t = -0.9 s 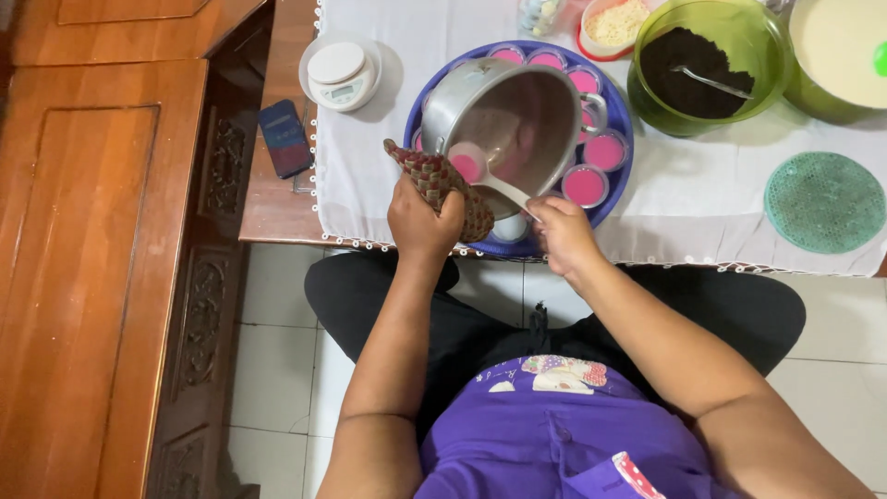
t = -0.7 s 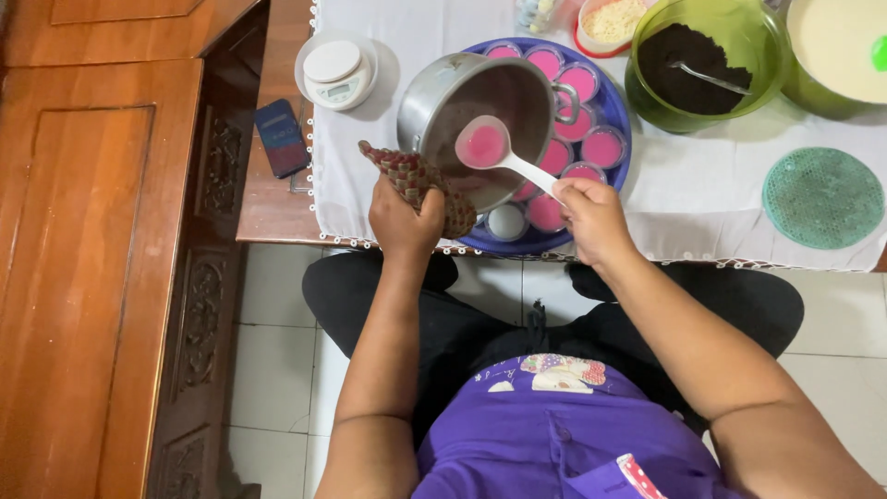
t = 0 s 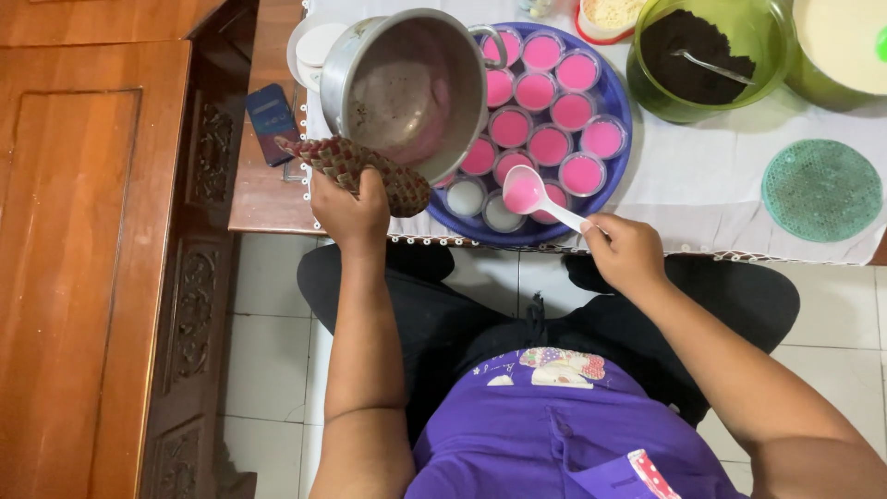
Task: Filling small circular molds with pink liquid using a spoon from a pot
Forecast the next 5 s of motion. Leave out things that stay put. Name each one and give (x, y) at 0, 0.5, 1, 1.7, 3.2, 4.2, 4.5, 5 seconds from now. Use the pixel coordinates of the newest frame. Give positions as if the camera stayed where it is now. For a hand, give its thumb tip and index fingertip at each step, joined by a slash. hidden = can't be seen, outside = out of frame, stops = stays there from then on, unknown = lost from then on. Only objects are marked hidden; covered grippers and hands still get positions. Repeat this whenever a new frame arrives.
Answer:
metal pot: (406, 97) (406, 102) (418, 105) (489, 119) (408, 110) (463, 114) (392, 100) (394, 110)
brown woven pot holder: (360, 172) (361, 174) (370, 179) (431, 184) (362, 181) (408, 184) (354, 184) (357, 190)
white plastic ladle: (538, 201) (523, 214) (533, 164) (475, 151) (519, 215) (480, 138) (529, 188) (521, 208)
left hand: (371, 173)/(344, 160) (369, 176)/(345, 163) (380, 179)/(355, 171) (449, 192)/(422, 175) (365, 182)/(349, 172) (419, 188)/(398, 181) (357, 183)/(339, 175) (358, 186)/(340, 178)
right hand: (587, 230)/(584, 226) (569, 247)/(576, 252) (594, 191)/(586, 196) (506, 168)/(499, 168) (563, 246)/(570, 256) (539, 170)/(531, 157) (579, 227)/(575, 216) (569, 244)/(574, 247)

